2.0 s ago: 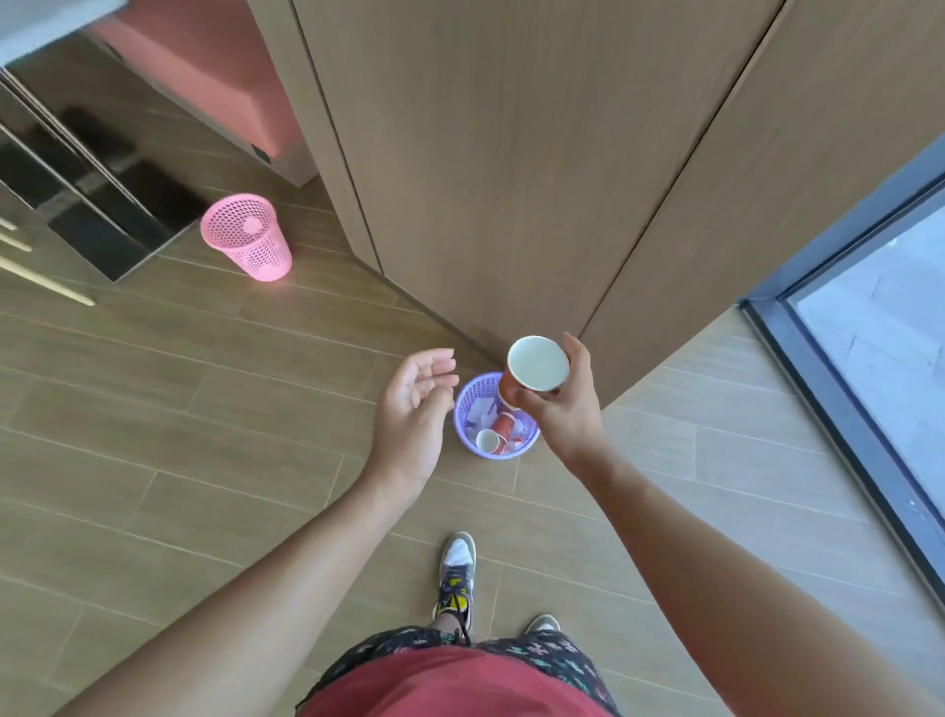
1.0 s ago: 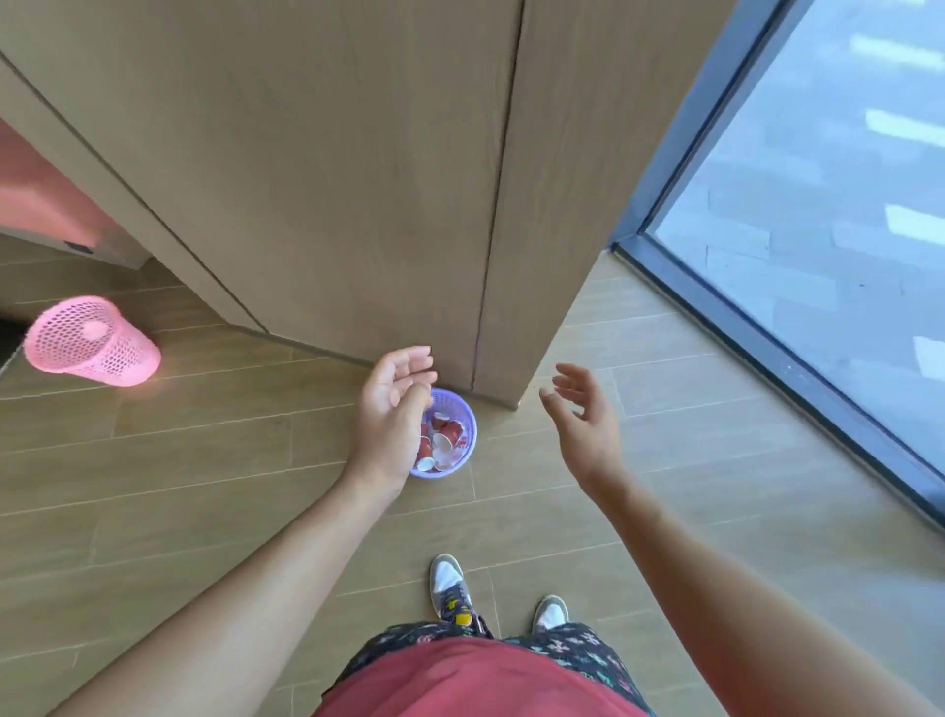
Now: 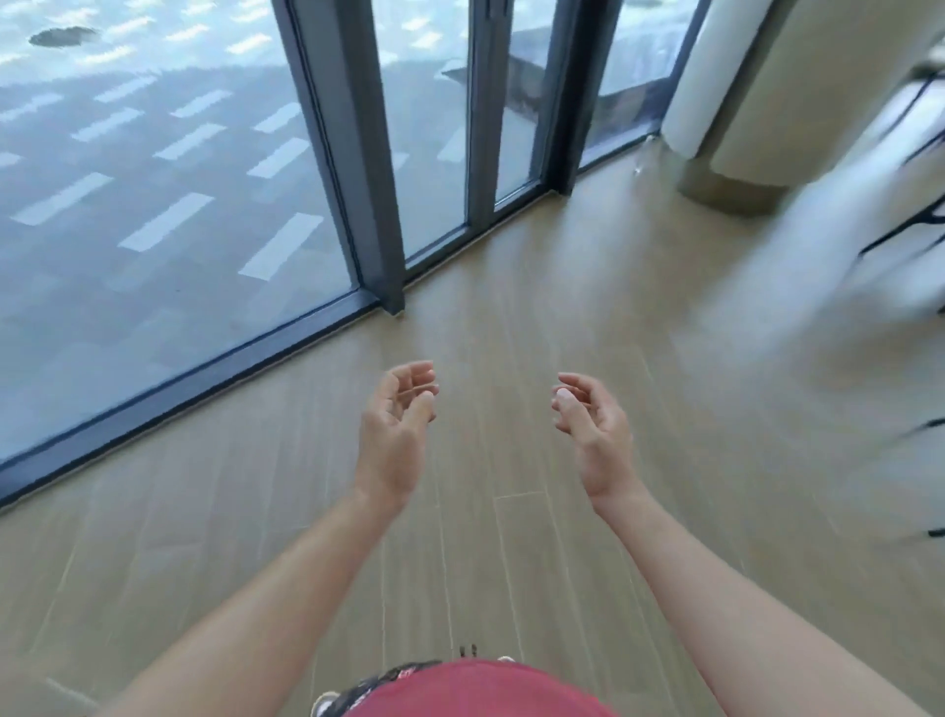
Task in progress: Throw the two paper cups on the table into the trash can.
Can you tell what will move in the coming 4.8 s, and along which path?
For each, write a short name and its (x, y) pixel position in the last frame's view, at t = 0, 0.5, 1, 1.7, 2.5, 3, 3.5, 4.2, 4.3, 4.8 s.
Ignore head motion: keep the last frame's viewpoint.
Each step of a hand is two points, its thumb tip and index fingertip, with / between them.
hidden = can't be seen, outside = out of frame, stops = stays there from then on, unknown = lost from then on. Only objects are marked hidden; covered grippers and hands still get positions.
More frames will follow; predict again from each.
left hand: (427, 398)/(435, 372) (785, 329)/(803, 316) (913, 227)/(943, 214) outside outside outside outside outside outside outside
right hand: (558, 396)/(555, 382) (939, 392)/(928, 383) outside outside outside outside outside outside outside outside

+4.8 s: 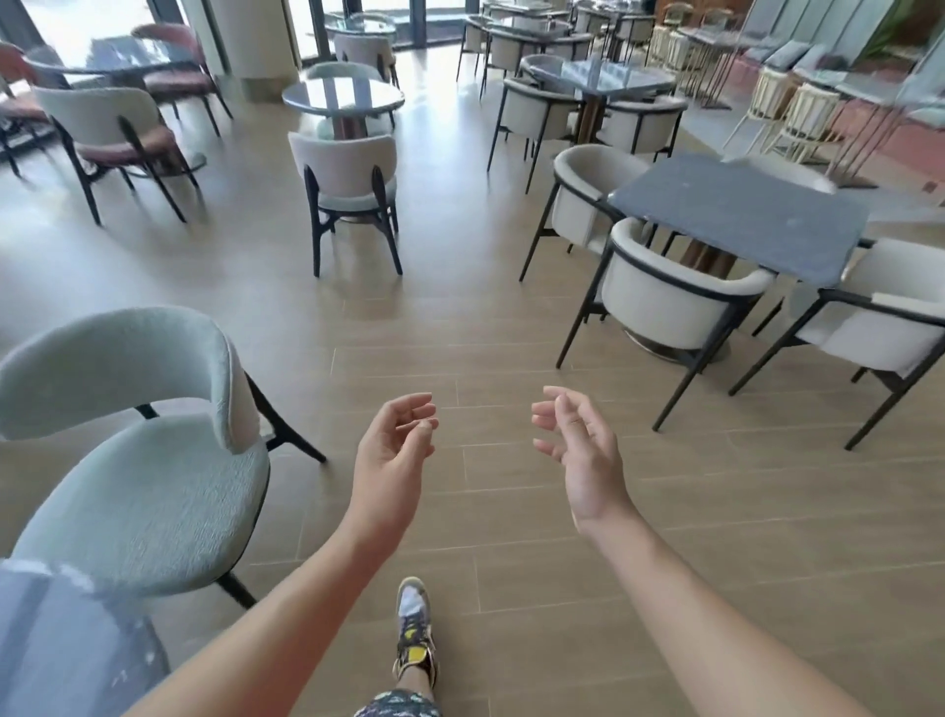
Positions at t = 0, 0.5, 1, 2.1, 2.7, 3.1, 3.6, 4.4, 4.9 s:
left hand: (424, 423)/(432, 400) (426, 222)/(432, 211) (454, 134)/(457, 129) (445, 63)/(447, 62) (452, 37)/(454, 36) (449, 22)/(451, 20) (464, 18)/(465, 17) (464, 4)/(465, 3) (477, 2)/(478, 2)
right hand: (559, 399)/(540, 396) (509, 209)/(499, 216) (510, 121)/(502, 128) (475, 62)/(471, 67) (478, 30)/(475, 35) (474, 15)/(471, 21) (483, 16)/(481, 21) (481, 1)/(479, 6) (493, 1)/(490, 6)

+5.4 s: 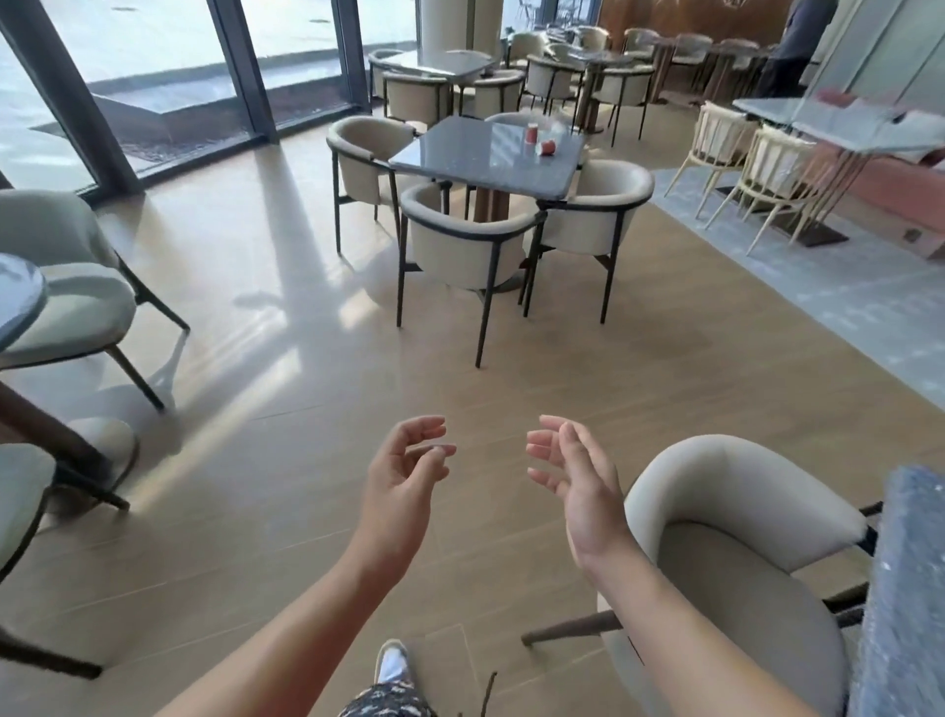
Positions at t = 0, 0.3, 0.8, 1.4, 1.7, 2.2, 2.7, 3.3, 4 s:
left hand: (440, 449)/(446, 426) (481, 325)/(486, 312) (545, 220)/(550, 215) (666, 178)/(672, 168) (689, 162)/(696, 153) (717, 130)/(724, 123) (741, 117)/(744, 112) (702, 100)/(705, 93) (645, 92)/(645, 86)
right hand: (564, 426)/(536, 422) (569, 318)/(552, 322) (616, 227)/(604, 233) (730, 174)/(718, 181) (755, 158)/(744, 164) (774, 124)/(765, 131) (790, 112)/(781, 119) (737, 88)/(728, 96) (662, 76)/(655, 83)

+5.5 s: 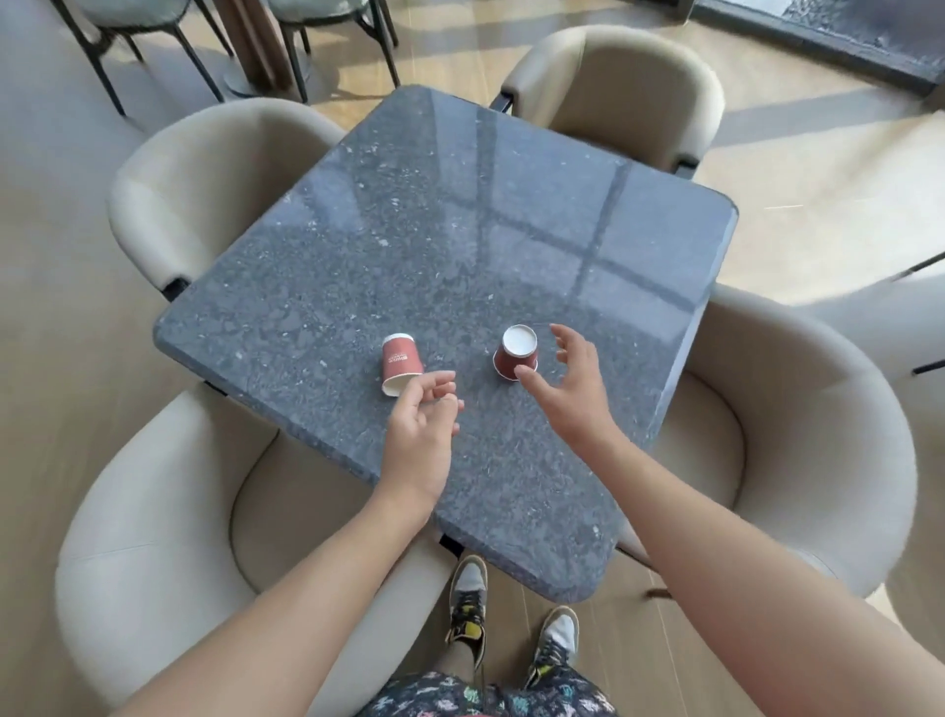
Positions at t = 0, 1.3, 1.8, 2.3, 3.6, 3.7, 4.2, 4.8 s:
red paper cup: (517, 352) (531, 379) (572, 423) (528, 422) outside outside outside outside
red paper cup: (400, 364) (402, 361) (408, 365) (403, 406) outside outside outside outside
left hand: (448, 398)/(457, 378) (400, 339)/(384, 329) (424, 367)/(387, 335) (404, 425)/(357, 371) outside outside outside outside
right hand: (517, 371)/(549, 332) (508, 360)/(532, 338) (555, 403)/(577, 385) (507, 397)/(522, 380) outside outside outside outside

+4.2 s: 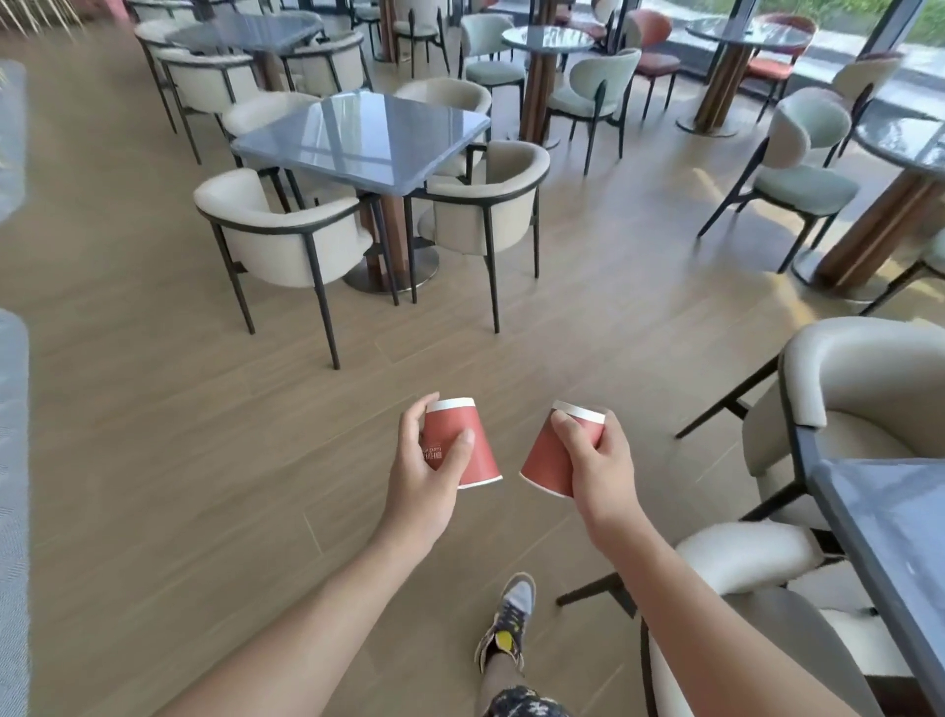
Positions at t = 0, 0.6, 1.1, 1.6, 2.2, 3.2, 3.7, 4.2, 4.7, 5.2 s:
red paper cup: (561, 449) (632, 233) (638, 147) (660, 111) (680, 68) (604, 30) (570, 7) outside outside outside
red paper cup: (461, 444) (558, 223) (582, 133) (619, 96) (644, 59) (581, 24) (550, 7) (502, 1) outside outside
left hand: (467, 433)/(442, 396) (561, 215)/(546, 194) (587, 127)/(575, 113) (626, 87)/(612, 84) (649, 51)/(635, 51) (586, 16)/(571, 20) (554, 0)/(546, 10) outside/(499, 1) outside outside
right hand: (553, 416)/(563, 422) (631, 206)/(632, 224) (637, 125)/(640, 140) (661, 94)/(662, 107) (679, 55)/(679, 66) (600, 22)/(602, 26) (565, 2)/(567, 4) outside outside outside

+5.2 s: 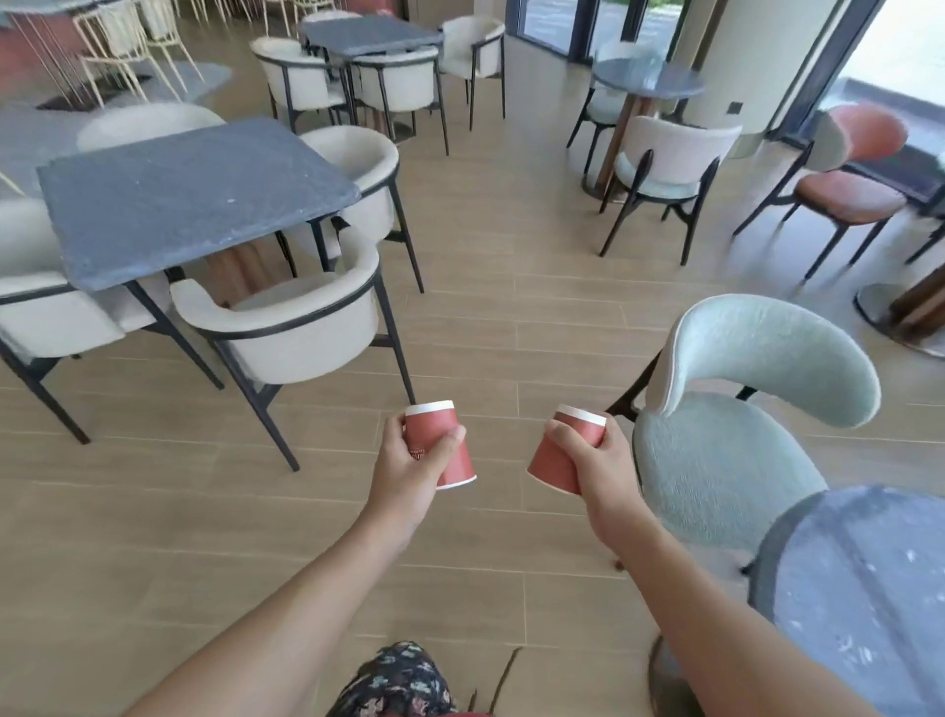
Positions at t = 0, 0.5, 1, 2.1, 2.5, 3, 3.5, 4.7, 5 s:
red paper cup: (567, 449) (536, 247) (551, 161) (530, 62) (544, 48) (557, 27) (550, 9) outside outside
red paper cup: (439, 445) (454, 237) (499, 154) (502, 56) (518, 44) (535, 22) (532, 4) outside outside
left hand: (462, 430)/(434, 419) (467, 227)/(453, 228) (506, 146)/(497, 148) (505, 50)/(501, 54) (521, 38)/(516, 42) (538, 15)/(533, 22) (535, 0)/(531, 1) outside outside
right hand: (548, 423)/(565, 417) (523, 227)/(537, 236) (543, 144)/(551, 159) (526, 51)/(530, 62) (540, 40)/(543, 46) (554, 19)/(556, 25) (547, 2)/(549, 9) outside outside

